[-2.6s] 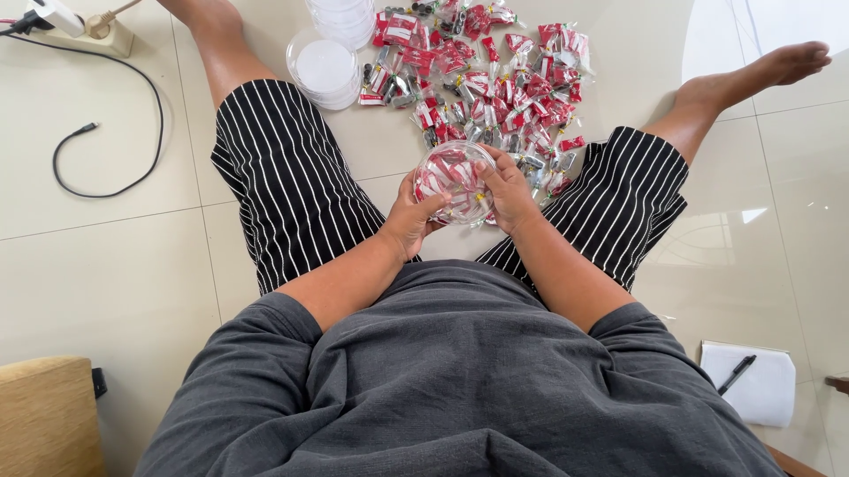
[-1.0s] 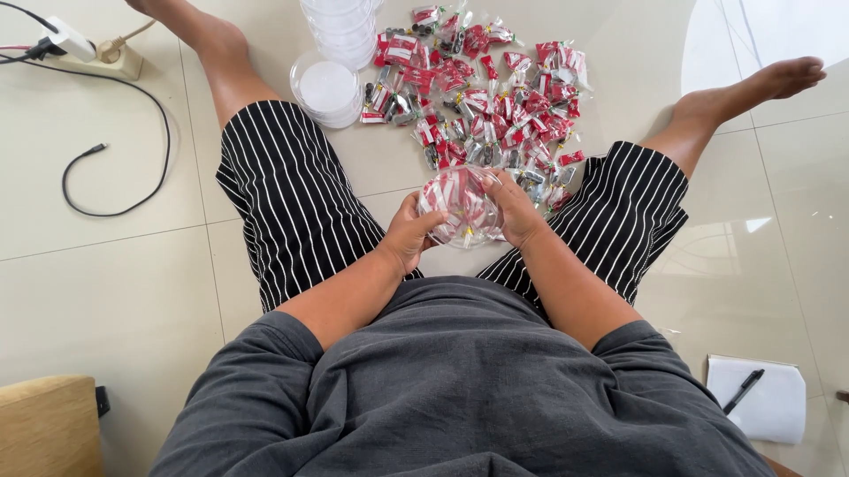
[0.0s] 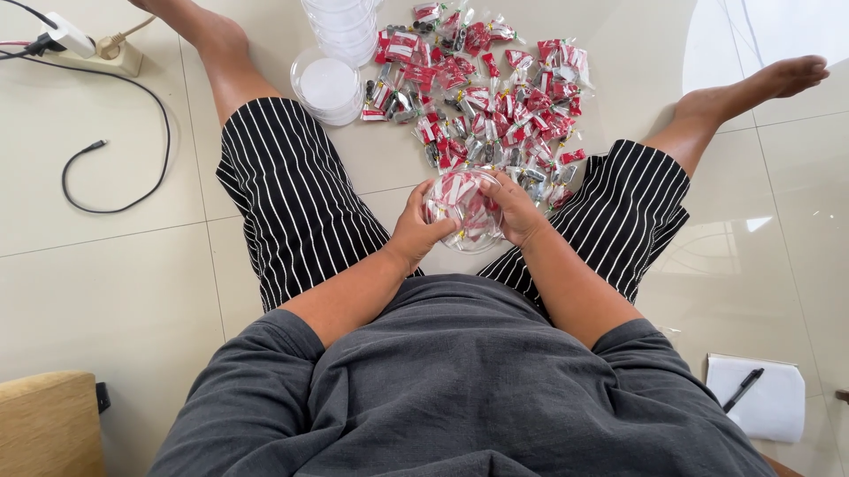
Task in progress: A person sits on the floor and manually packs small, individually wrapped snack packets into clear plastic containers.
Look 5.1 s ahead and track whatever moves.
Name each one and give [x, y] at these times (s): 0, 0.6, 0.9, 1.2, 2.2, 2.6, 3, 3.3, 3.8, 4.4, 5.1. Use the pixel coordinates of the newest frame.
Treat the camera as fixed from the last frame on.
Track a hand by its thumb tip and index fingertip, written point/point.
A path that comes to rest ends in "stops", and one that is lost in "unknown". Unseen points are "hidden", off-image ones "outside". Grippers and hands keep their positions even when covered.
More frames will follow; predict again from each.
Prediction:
clear round lidded container filled with snack packets: [466, 209] [464, 205] [465, 207] [465, 208] [463, 205] [467, 190] [465, 196] [468, 197] [465, 195] [464, 200] [466, 204]
left hand: [457, 224]/[430, 180] [456, 214]/[432, 178] [456, 212]/[435, 178] [453, 211]/[436, 179] [452, 209]/[432, 185] [455, 208]/[436, 186] [452, 219]/[437, 196] [457, 214]/[442, 196] [446, 208]/[425, 185] [446, 204]/[425, 181] [450, 211]/[435, 186]

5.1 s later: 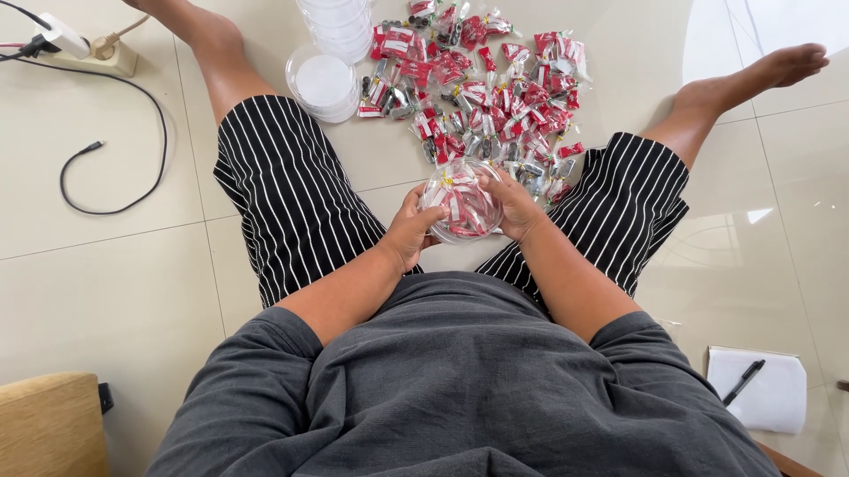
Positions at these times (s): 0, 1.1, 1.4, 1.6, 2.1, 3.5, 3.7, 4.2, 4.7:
left hand: [447, 209]/[432, 184] [447, 209]/[420, 179] [446, 209]/[420, 179] [446, 205]/[414, 177] [443, 205]/[424, 181] [448, 206]/[426, 181] [447, 205]/[422, 182] [443, 209]/[431, 195] [442, 200]/[428, 189]

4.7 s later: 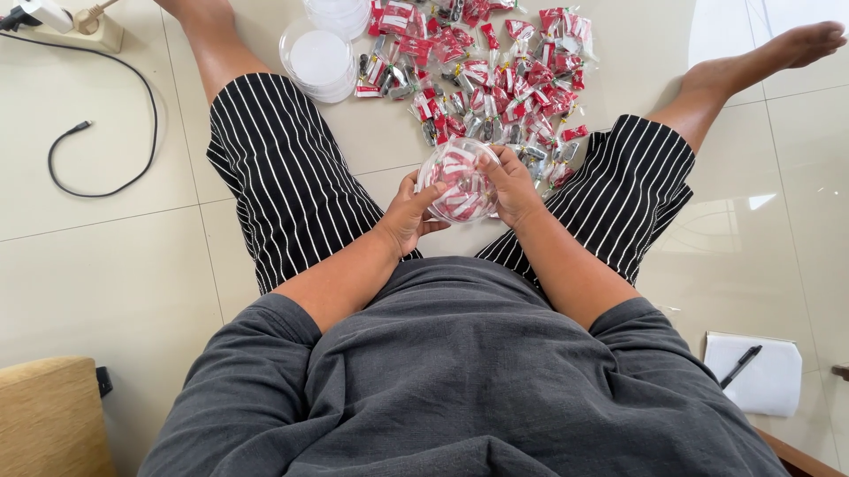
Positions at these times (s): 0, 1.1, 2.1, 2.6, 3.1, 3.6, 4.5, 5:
clear round lidded container filled with snack packets: [460, 180] [474, 155] [460, 170] [457, 172] [458, 180] [454, 167] stops
left hand: [444, 185]/[429, 173] [470, 179]/[446, 151] [447, 185]/[428, 163] [454, 187]/[423, 157] [451, 187]/[423, 159] [447, 188]/[420, 161] [449, 196]/[421, 158] [453, 193]/[409, 154]
right hand: [482, 155]/[484, 152] [507, 140]/[512, 130] [486, 143]/[484, 138] [482, 148]/[482, 142] [473, 160]/[476, 146] [475, 153]/[480, 139] stops

